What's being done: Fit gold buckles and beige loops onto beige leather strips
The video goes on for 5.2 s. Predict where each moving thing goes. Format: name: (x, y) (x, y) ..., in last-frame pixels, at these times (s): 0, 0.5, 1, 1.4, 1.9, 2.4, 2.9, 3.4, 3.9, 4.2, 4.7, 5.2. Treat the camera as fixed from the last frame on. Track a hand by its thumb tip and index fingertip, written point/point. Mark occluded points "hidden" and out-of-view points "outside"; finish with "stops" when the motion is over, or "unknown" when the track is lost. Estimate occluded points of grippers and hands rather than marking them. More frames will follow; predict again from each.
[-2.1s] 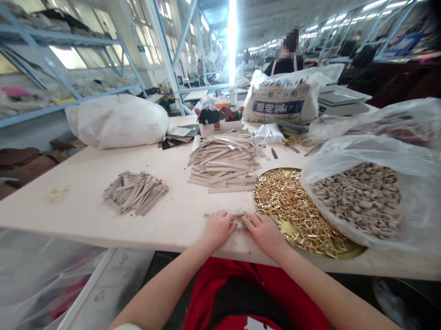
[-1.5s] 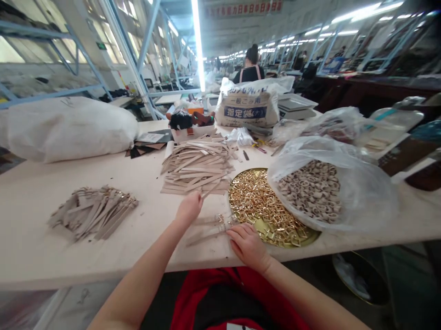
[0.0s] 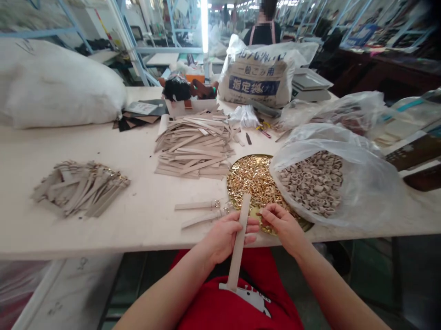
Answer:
beige leather strip: (239, 241) (218, 210) (233, 269) (230, 262) (231, 263) (228, 260) (229, 256) (241, 239) (244, 232) (226, 230) (232, 215) (235, 219)
small beige loop: (260, 213) (240, 237) (261, 225) (264, 223) (259, 224) (256, 221) (255, 226) (252, 233) (240, 235) hidden hidden hidden
gold buckle: hidden hidden hidden hidden hidden hidden hidden hidden hidden hidden (251, 214) (245, 228)
left hand: (246, 228)/(251, 215) (215, 204)/(210, 193) (235, 234)/(248, 241) (243, 233)/(238, 240) (242, 238)/(239, 243) (236, 239)/(238, 245) (237, 239)/(238, 245) (240, 242)/(239, 250) (241, 235)/(244, 230) (232, 225)/(233, 232) (238, 218)/(240, 222) (243, 224)/(241, 228)
right hand: (261, 214)/(262, 217) (243, 235)/(242, 238) (261, 225)/(258, 228) (266, 219)/(265, 221) (263, 221)/(260, 216) (258, 221)/(259, 221) (257, 225)/(259, 226) (253, 234)/(251, 229) (244, 236)/(241, 228) (259, 203)/(257, 201) (252, 216)/(248, 214) (243, 238)/(242, 236)

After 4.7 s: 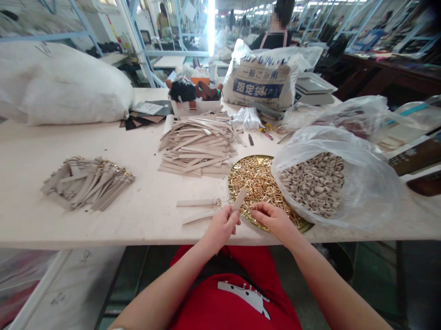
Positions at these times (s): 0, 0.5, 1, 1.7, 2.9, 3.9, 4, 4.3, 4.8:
beige leather strip: (233, 211) (236, 214) (235, 217) (236, 223) (240, 231) (244, 224) (251, 222) (246, 211) (244, 223)
gold buckle: (251, 210) (245, 222) (244, 221) (252, 215) (241, 231) hidden hidden hidden (250, 222)
small beige loop: hidden hidden hidden hidden hidden hidden (291, 193) (257, 207) (252, 219)
left hand: (238, 214)/(240, 218) (243, 219)/(241, 223) (241, 221)/(242, 226) (237, 225)/(238, 235) (240, 234)/(235, 242) (250, 225)/(247, 234) (256, 221)/(251, 231) (249, 213)/(250, 219) (248, 225)/(244, 235)
right hand: (252, 212)/(249, 211) (242, 233)/(241, 231) (245, 230)/(242, 218) (255, 217)/(254, 212) (244, 232)/(246, 234) (299, 191)/(300, 194) (289, 196)/(290, 193) (259, 212)/(259, 209) (255, 225)/(251, 218)

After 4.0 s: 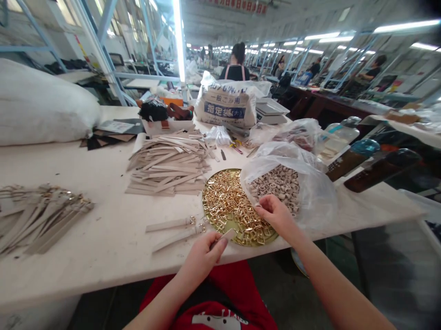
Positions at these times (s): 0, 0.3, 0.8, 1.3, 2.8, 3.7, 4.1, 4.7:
beige leather strip: (220, 241) (215, 231) (214, 244) (213, 247) (213, 259) (204, 258) (170, 240) (170, 240)
gold buckle: hidden hidden (217, 242) (218, 245) (226, 255) (220, 258) (191, 226) (191, 226)
small beige loop: (257, 205) (226, 224) (223, 238) (221, 241) (221, 256) (212, 255) hidden hidden
left hand: (226, 240)/(223, 251) (219, 231)/(221, 237) (218, 244)/(215, 257) (217, 249)/(220, 247) (220, 267)/(220, 258) (215, 259)/(214, 255) (175, 210)/(176, 211) (172, 193)/(169, 191)
right hand: (255, 209)/(257, 206) (227, 229)/(228, 226) (225, 243)/(222, 236) (222, 244)/(220, 240) (220, 256)/(219, 253) (212, 255)/(206, 243) (209, 249)/(205, 237) (212, 249)/(207, 244)

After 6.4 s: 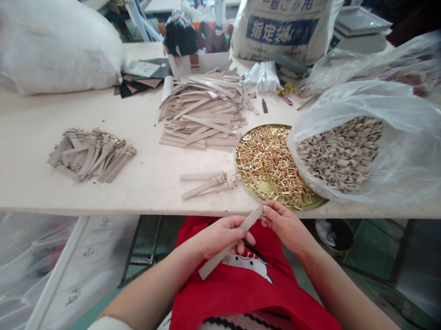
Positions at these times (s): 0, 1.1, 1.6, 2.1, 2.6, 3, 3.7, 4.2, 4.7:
beige leather strip: (232, 243) (250, 216) (242, 226) (244, 224) (233, 210) (240, 192) (245, 196) (247, 204) (244, 209)
small beige loop: (263, 211) (263, 212) (265, 205) (252, 209) hidden hidden hidden hidden hidden
gold buckle: hidden hidden hidden hidden hidden (261, 188) (256, 199) (253, 200) (249, 208)
left hand: (250, 232)/(255, 232) (249, 219)/(249, 229) (249, 225)/(256, 210) (254, 214)/(254, 201) (243, 198)/(243, 206) (244, 193)/(244, 199) (252, 198)/(249, 206) (252, 206)/(251, 213) (252, 206)/(251, 212)
right hand: (265, 209)/(263, 208) (256, 215)/(256, 213) (265, 201)/(266, 207) (254, 205)/(253, 208) (261, 182)/(259, 185) (262, 186)/(264, 188) (255, 199)/(256, 197) (258, 198)/(257, 197) (255, 200)/(253, 206)

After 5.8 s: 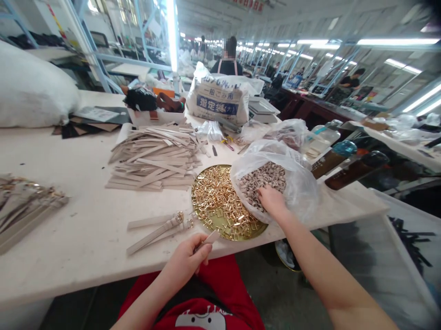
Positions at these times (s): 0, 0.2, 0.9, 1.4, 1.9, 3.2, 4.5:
beige leather strip: (205, 242) (204, 242) (203, 246) (201, 248) (203, 255) (202, 263) (203, 270)
gold buckle: hidden hidden hidden (204, 248) (212, 259) (219, 255) (220, 260)
small beige loop: hidden (252, 194) (212, 239) (206, 245) (210, 256) (208, 259) (209, 266)
left hand: (211, 245)/(211, 249) (211, 240)/(209, 250) (206, 245)/(206, 257) (201, 249)/(203, 238) (206, 255)/(202, 255) (210, 266)/(210, 264) (208, 272)/(205, 288)
right hand: (261, 194)/(260, 195) (251, 199)/(252, 200) (213, 237)/(216, 237) (209, 243)/(208, 247) (211, 252)/(206, 256) (211, 256)/(209, 254) (212, 259)/(210, 260)

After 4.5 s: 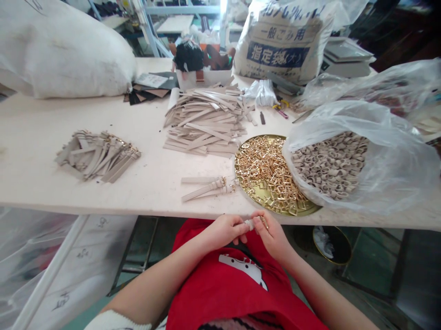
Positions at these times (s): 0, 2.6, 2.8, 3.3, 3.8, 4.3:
beige leather strip: hidden hidden (211, 134) (198, 173) (246, 216) (241, 221)
left hand: (250, 228)/(246, 239) (181, 137)/(186, 135) (202, 131)/(204, 131) (214, 156)/(211, 148) (259, 206)/(268, 194) (255, 209)/(264, 204)

